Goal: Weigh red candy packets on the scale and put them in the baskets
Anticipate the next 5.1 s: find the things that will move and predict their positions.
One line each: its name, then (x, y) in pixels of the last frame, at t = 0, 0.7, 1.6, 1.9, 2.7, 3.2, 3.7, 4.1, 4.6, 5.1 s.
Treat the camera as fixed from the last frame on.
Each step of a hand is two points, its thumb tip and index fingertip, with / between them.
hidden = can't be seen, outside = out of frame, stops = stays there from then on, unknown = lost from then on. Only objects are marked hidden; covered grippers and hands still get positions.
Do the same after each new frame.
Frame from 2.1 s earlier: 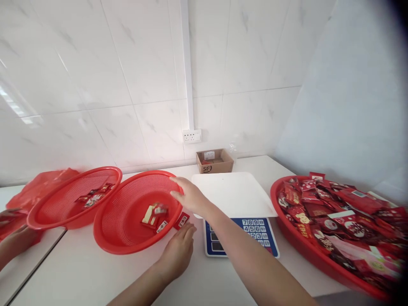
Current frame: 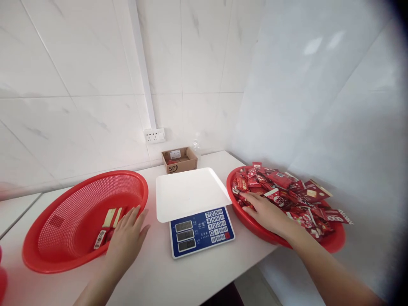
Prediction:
orange-red candy packet: hidden (232, 173) (195, 195) (170, 194) stops
long pink candy packet: (267, 210) (247, 197) (216, 203) (201, 206) (201, 207) (194, 195) (203, 196) (210, 198) (201, 195) (206, 197)
red packet with gold lettering: hidden hidden hidden hidden (208, 189) (191, 179) (192, 183) stops
small red candy packet: hidden hidden (193, 186) (191, 185) (187, 186) (187, 186) (187, 186) (187, 186) (200, 188) (205, 187)
left hand: (146, 221)/(147, 210) (171, 246)/(176, 233) (180, 247)/(186, 233) (173, 251)/(179, 237) (169, 256)/(176, 240) (165, 259)/(173, 244) (166, 260)/(174, 244) (167, 261)/(174, 245) (155, 270)/(160, 254) (158, 265)/(162, 250)
right hand: (246, 205)/(239, 193) (232, 173)/(233, 167) (210, 200)/(204, 194) (201, 187)/(198, 180) (208, 197)/(204, 187) (194, 189)/(188, 184) (180, 199)/(180, 185) (185, 193)/(186, 178) (197, 191)/(195, 181) (238, 199)/(234, 193)

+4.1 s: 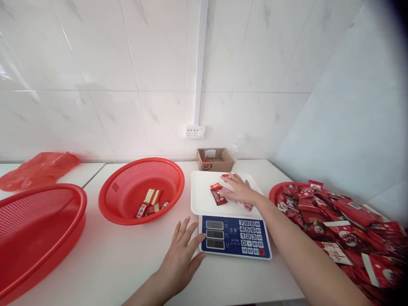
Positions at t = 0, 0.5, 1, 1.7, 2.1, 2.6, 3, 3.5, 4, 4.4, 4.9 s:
long pink candy packet: (245, 205) (236, 199) (242, 203) stops
small red candy packet: (216, 187) (238, 192) (241, 192) (241, 192) (241, 192) (241, 192) (241, 192) (241, 192) (241, 192) hidden hidden
dark red packet with white lettering: hidden hidden hidden (288, 205) (263, 190) (232, 201) (232, 201) (232, 201) hidden hidden hidden
left hand: (197, 249)/(205, 237) (186, 253)/(191, 241) (190, 250)/(194, 238) (193, 252)/(199, 242) (194, 253)/(200, 243) (176, 243)/(183, 239) (206, 242)/(213, 235) (229, 209)/(230, 191) (252, 213)/(248, 194) (249, 205)/(243, 188) (235, 200)/(232, 186)
right hand: (220, 192)/(221, 177) (235, 194)/(232, 183) (284, 217)/(278, 208) (290, 218)/(283, 214) (271, 195)/(270, 197) (287, 220)/(285, 212) (282, 227)/(280, 220) (282, 232)/(278, 222) stops

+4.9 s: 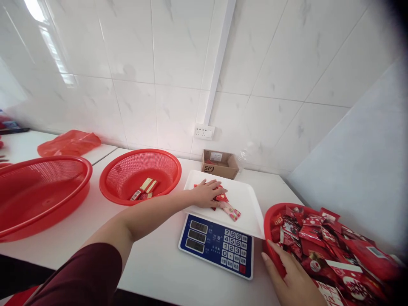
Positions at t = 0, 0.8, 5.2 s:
red plastic basket: (38, 196) (38, 196) (148, 181)
left hand: (225, 207)/(227, 192) (231, 209)/(230, 192) (152, 216)/(157, 206)

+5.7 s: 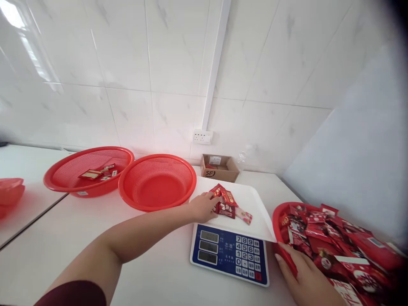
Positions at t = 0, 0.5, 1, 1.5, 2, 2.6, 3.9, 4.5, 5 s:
dark red candy packet: (215, 207) (177, 198) (146, 191) stops
orange-red candy packet: (214, 192) (214, 192) (218, 190) (194, 187) (175, 185) stops
long pink candy packet: (242, 215) (242, 215) (242, 215) (242, 215) (242, 215) (242, 215) (189, 176) (154, 185) (154, 185)
red packet with gold lettering: (219, 190) (219, 190) (219, 190) (219, 190) (229, 191) hidden hidden hidden (165, 188)
small red candy packet: (229, 198) (229, 198) (229, 198) (229, 198) (235, 195) hidden hidden hidden (161, 178)
dark red packet with white lettering: (226, 210) (226, 210) (226, 210) (226, 210) (226, 210) (226, 210) (184, 177) hidden hidden
left hand: (218, 215)/(223, 201) (186, 181)/(193, 175) (214, 199)/(222, 194) (202, 190)/(203, 181) (236, 199)/(234, 192) (185, 183)/(183, 176) (188, 184)/(191, 168) (182, 205)/(186, 192) (201, 226)/(205, 216)
right hand: (280, 256)/(277, 245) (280, 255)/(277, 245) (281, 256)/(276, 245) (279, 255)/(275, 244) (280, 255)/(275, 244) (280, 256)/(275, 244) (279, 258)/(275, 246) (282, 255)/(276, 244) (314, 262)/(305, 243)

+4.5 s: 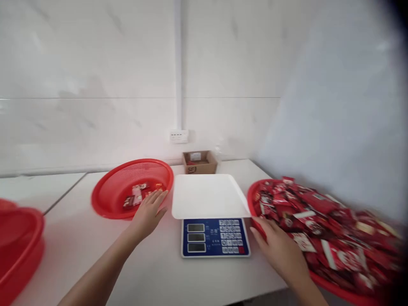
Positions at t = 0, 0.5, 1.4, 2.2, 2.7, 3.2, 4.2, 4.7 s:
red and white candy packet: hidden hidden hidden (270, 189) (197, 190) (197, 190) (200, 188) (196, 198)
red packet with heart pattern: (303, 242) (303, 242) (303, 242) (268, 197) (216, 193) (212, 207) stops
small dark red candy packet: hidden hidden hidden (279, 184) (220, 182) (222, 186) (208, 185) (217, 192)
left hand: (166, 205)/(169, 192) (186, 221)/(189, 210) (180, 217)/(183, 211) stops
right hand: (256, 227)/(252, 219) (278, 225)/(272, 212) (271, 206)/(270, 201) (270, 188)/(271, 190) (213, 185)/(214, 180) (216, 190)/(217, 184) (202, 186)/(201, 188) (191, 206)/(191, 193)

